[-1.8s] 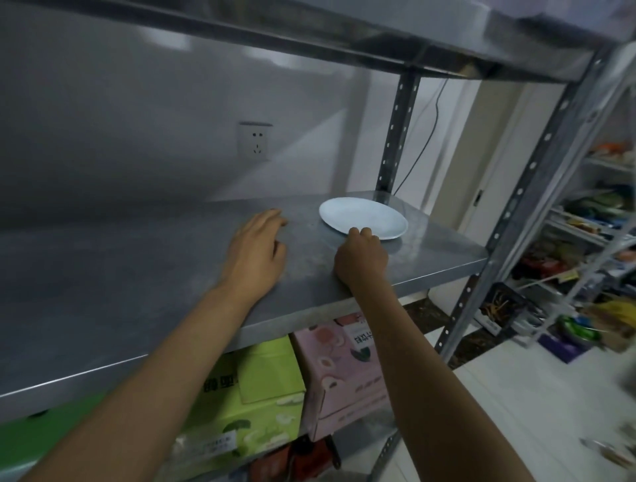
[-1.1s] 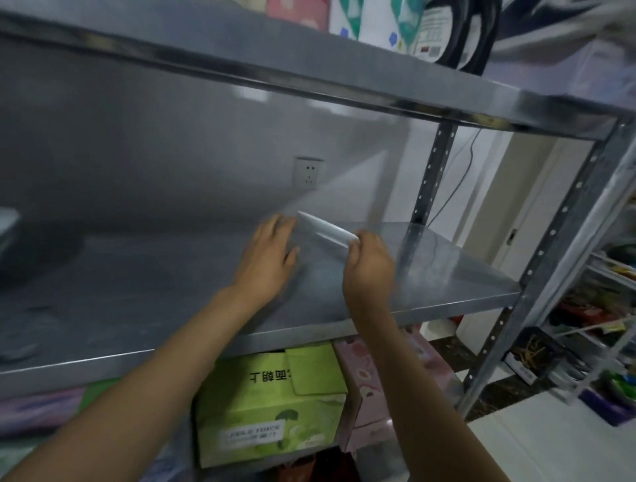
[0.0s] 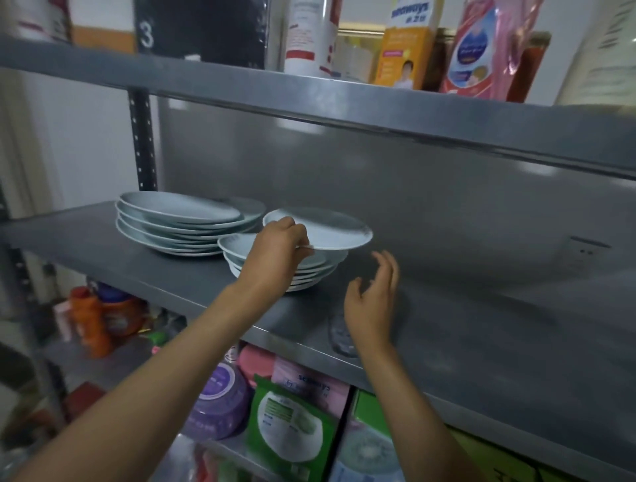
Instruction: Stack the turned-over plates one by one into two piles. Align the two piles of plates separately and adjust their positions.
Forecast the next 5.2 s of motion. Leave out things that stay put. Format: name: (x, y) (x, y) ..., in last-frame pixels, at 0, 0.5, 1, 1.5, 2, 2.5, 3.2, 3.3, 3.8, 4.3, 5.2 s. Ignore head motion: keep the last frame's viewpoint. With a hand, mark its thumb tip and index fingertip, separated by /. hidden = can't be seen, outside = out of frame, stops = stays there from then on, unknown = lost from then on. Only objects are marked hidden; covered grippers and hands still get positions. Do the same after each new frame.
small pale blue plate: (318, 229) (308, 241) stops
stack of large pale blue plates: (187, 223) (187, 223) (187, 223) (187, 223) (187, 223) (183, 220) (151, 228) (151, 229) (146, 229) (147, 229) (154, 229)
left hand: (308, 251)/(302, 249) (304, 250)/(305, 254) (281, 252)/(287, 242) (117, 260)/(125, 241) (101, 222)/(131, 235) (100, 201)/(143, 217) (66, 204)/(108, 220) (64, 205)/(106, 221) (60, 209)/(97, 224) (40, 182)/(57, 172) (68, 194)/(90, 189)
right hand: (361, 278)/(374, 253) (358, 286)/(368, 264) (343, 289)/(346, 263) (164, 283)/(159, 266) (179, 263)/(188, 251) (173, 263)/(191, 249) (141, 280)/(162, 264) (137, 281)/(172, 275) (139, 284)/(165, 273) (205, 229)/(214, 233) (199, 220)/(208, 221)

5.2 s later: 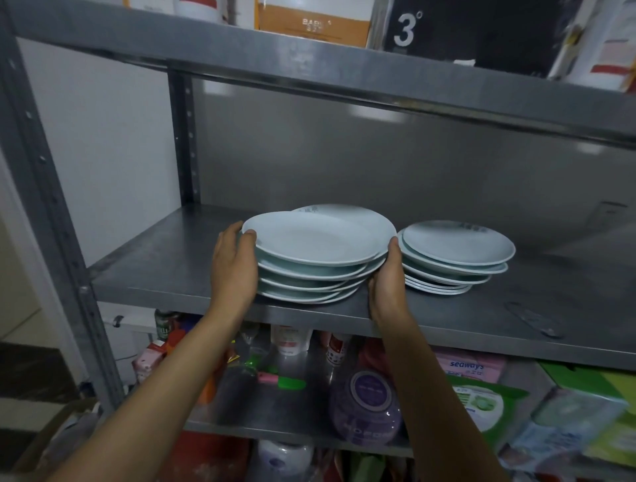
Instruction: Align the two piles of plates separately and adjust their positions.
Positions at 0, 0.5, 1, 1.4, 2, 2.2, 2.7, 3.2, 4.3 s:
stack of large pale blue plates: (318, 252) (314, 253) (312, 252) (307, 253) (306, 254) (306, 254) (307, 253) (304, 253) (304, 262)
left hand: (247, 230)/(246, 217) (242, 227)/(251, 217) (242, 225)/(253, 221) (231, 214)/(250, 226) (228, 223)/(254, 232) (236, 219)/(259, 224) (238, 208)/(248, 202) (241, 220)/(252, 208) (255, 224)/(266, 238)
right hand: (388, 236)/(368, 234) (391, 244)/(381, 238) (386, 234)/(369, 234) (396, 250)/(375, 245) (388, 252)/(364, 255) (383, 255)/(360, 260) (394, 227)/(369, 227) (375, 236)/(356, 232) (356, 258)/(353, 248)

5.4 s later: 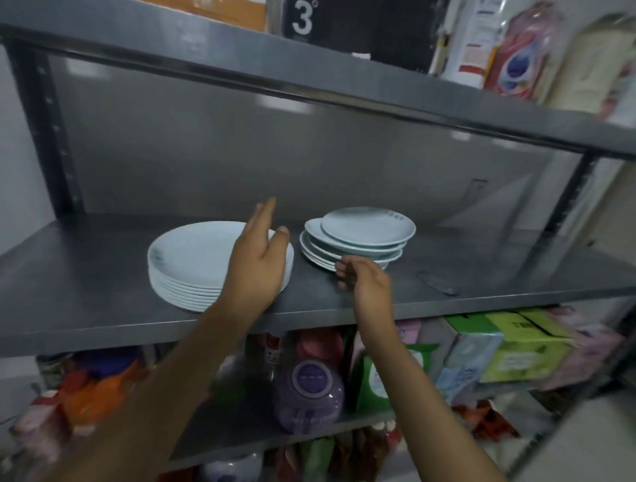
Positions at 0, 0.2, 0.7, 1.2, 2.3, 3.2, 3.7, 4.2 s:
small pale blue plate: (369, 227) (369, 227) (378, 226) (384, 232) (390, 246) (367, 247) stops
stack of small pale blue plates: (352, 251) (352, 251) (361, 255) (368, 260) (376, 275) (364, 275) stops
left hand: (280, 224)/(272, 193) (338, 243)/(327, 215) (347, 238)/(330, 222) (331, 225)/(346, 231) (332, 225)/(327, 231) (332, 227)/(328, 228) (329, 229)/(323, 231) (336, 232)/(340, 234)
right hand: (354, 265)/(340, 261) (422, 267)/(410, 262) (416, 223)/(385, 232) (420, 227)/(393, 236) (437, 241)/(409, 248) (403, 236)/(396, 231) (395, 240)/(391, 239) (392, 246)/(389, 238)

